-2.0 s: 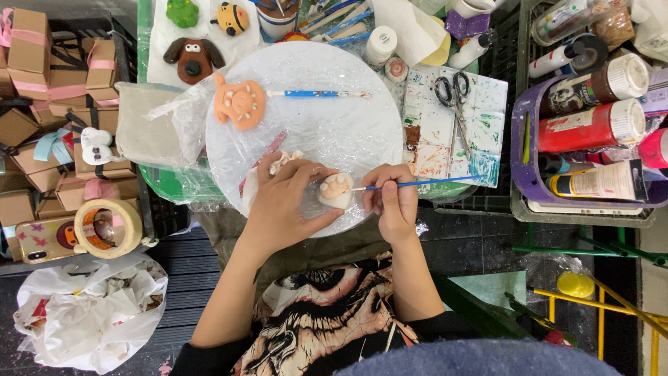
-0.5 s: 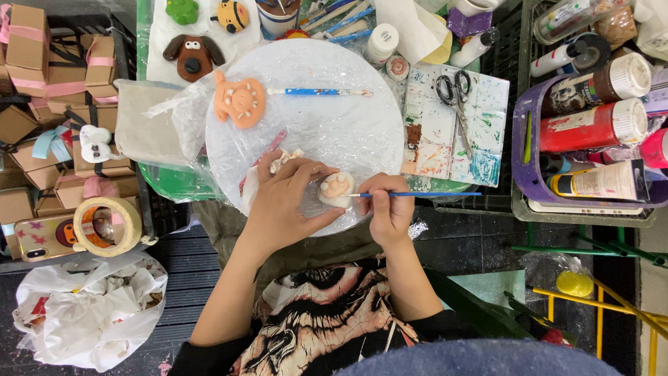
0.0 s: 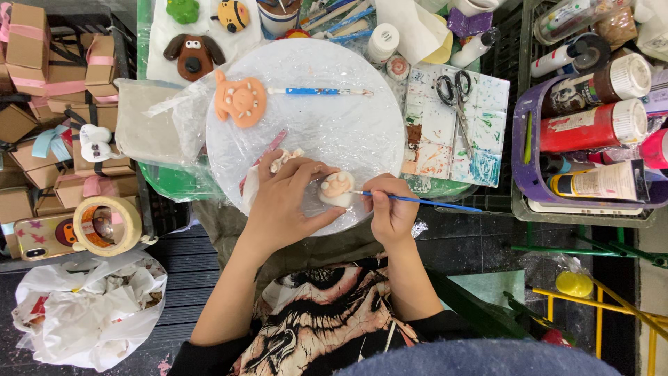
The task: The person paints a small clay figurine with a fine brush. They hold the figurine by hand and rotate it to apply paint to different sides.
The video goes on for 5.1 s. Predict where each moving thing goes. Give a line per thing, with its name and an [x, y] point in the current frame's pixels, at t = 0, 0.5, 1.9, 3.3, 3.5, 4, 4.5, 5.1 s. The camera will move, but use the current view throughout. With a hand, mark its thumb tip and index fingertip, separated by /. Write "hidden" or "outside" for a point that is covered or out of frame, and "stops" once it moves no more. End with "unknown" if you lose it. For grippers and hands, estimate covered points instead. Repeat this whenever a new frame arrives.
thin blue paintbrush: [417, 201] [407, 207] [413, 199] [427, 191] [420, 199] [406, 215] [393, 232] [414, 222]
right hand: [378, 191]/[373, 189] [367, 195]/[364, 194] [376, 189]/[371, 191] [402, 183]/[395, 185] [385, 190]/[380, 191] [367, 199]/[364, 200] [356, 208]/[357, 206] [382, 199]/[378, 200]

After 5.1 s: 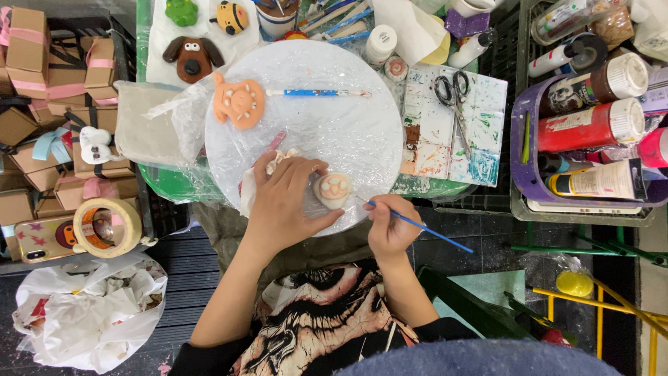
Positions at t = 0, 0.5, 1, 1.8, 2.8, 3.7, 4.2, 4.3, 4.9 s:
thin blue paintbrush: [413, 222] [424, 215] [405, 231] [390, 234] [406, 197] [400, 229] [398, 224] [394, 224] [394, 228]
right hand: [382, 200]/[377, 201] [391, 196]/[388, 194] [370, 208]/[375, 204] [353, 210]/[356, 206] [371, 190]/[365, 191] [368, 210]/[363, 204] [367, 204]/[362, 201] [363, 205]/[358, 202] [359, 207]/[355, 208]

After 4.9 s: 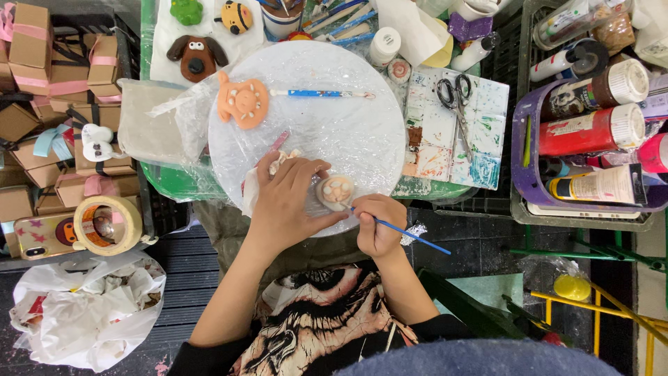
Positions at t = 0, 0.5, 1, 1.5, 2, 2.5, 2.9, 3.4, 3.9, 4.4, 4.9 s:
small white and peach clay paw figurine: [336, 191] [334, 192] [334, 192] [335, 194] [337, 194] [338, 194] [337, 194] [336, 193] [336, 192] [332, 182] [328, 176]
thin blue paintbrush: [398, 229] [397, 226] [393, 225] [433, 214] [414, 211] [421, 219] [420, 214] [414, 214] [416, 215] [441, 193] [416, 212]
crumpled paint-stained tissue: [271, 170] [269, 171] [269, 171] [275, 177] [266, 186] [268, 186] [267, 186] [267, 186] [267, 186] [270, 166] [265, 166]
left hand: [346, 213]/[323, 165] [343, 214]/[324, 165] [345, 214]/[324, 166] [339, 213]/[326, 178] [339, 212]/[329, 178] [341, 212]/[329, 178] [340, 213]/[329, 178] [340, 212]/[327, 177] [340, 212]/[325, 176] [325, 201]/[320, 161] [334, 197]/[315, 158]
right hand: [362, 208]/[359, 208] [362, 205]/[360, 201] [359, 201]/[358, 199] [410, 206]/[400, 199] [383, 204]/[377, 201] [390, 209]/[382, 202] [388, 206]/[380, 200] [380, 201]/[374, 200] [383, 202]/[375, 203] [430, 181]/[420, 180] [382, 195]/[384, 193]

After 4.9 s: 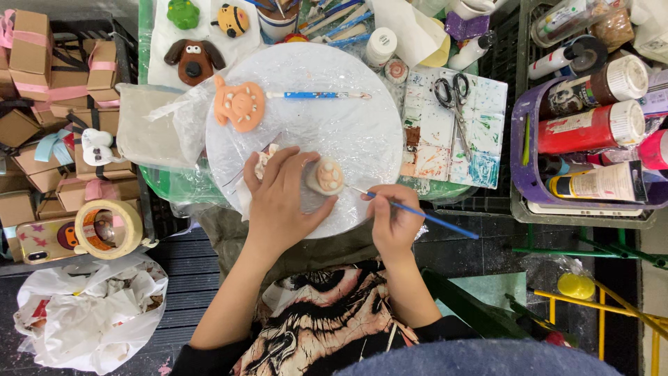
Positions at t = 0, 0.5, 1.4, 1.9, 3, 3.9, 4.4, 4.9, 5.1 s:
thin blue paintbrush: [414, 212] [405, 218] [397, 212] [412, 203] [399, 210] [405, 216] [417, 207] [406, 206] [409, 210]
crumpled paint-stained tissue: [263, 167] [258, 171] [259, 176] [259, 177] [263, 177] [266, 175] [263, 171] [277, 166] [277, 166]
left hand: [332, 198]/[312, 158] [332, 198]/[314, 162] [328, 202]/[318, 172] [329, 202]/[318, 174] [331, 203]/[317, 172] [332, 201]/[317, 170] [327, 202]/[320, 160] [332, 203]/[327, 166] [332, 201]/[327, 166]
right hand: [381, 195]/[382, 193] [372, 199]/[370, 195] [356, 191]/[360, 193] [372, 185]/[369, 188] [362, 189]/[360, 192] [370, 190]/[370, 190] [379, 195]/[382, 193] [366, 191]/[370, 190] [369, 190]/[370, 190]

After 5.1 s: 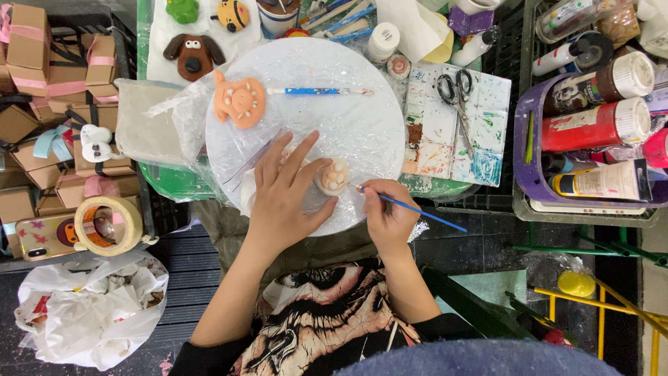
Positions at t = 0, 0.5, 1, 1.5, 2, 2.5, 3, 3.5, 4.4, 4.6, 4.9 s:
thin blue paintbrush: [409, 208] [430, 206] [406, 225] [468, 199] [459, 183] [448, 184] [422, 222] [406, 215] stops
left hand: [332, 199]/[327, 164] [294, 201]/[286, 181] [299, 193]/[280, 170] [323, 199]/[313, 172] [329, 202]/[307, 176] [330, 202]/[315, 170] [336, 204]/[315, 172] stops
right hand: [370, 188]/[370, 188] [393, 189]/[397, 187] [372, 207]/[375, 203] [447, 175]/[452, 175] [434, 169]/[439, 175] [425, 169]/[431, 174] [392, 207]/[394, 207] [377, 202]/[378, 201] stops

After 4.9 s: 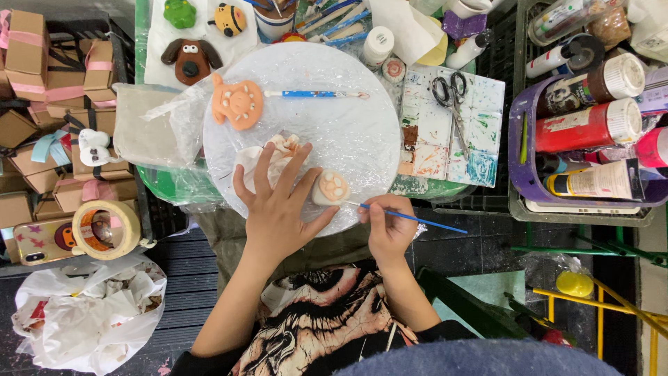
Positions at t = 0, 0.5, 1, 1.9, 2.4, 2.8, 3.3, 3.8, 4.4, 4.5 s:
thin blue paintbrush: [405, 216] [473, 203] [465, 193] [468, 174] [470, 179] [410, 224] [402, 225] [407, 219] [414, 215] [412, 217]
right hand: [376, 205]/[377, 204] [454, 182]/[455, 181] [445, 181]/[447, 184] [443, 162]/[445, 169] [457, 165]/[455, 169] [386, 212]/[387, 208] [375, 211]/[377, 207] [381, 204]/[382, 204] [390, 199]/[390, 199] [388, 204]/[387, 204]

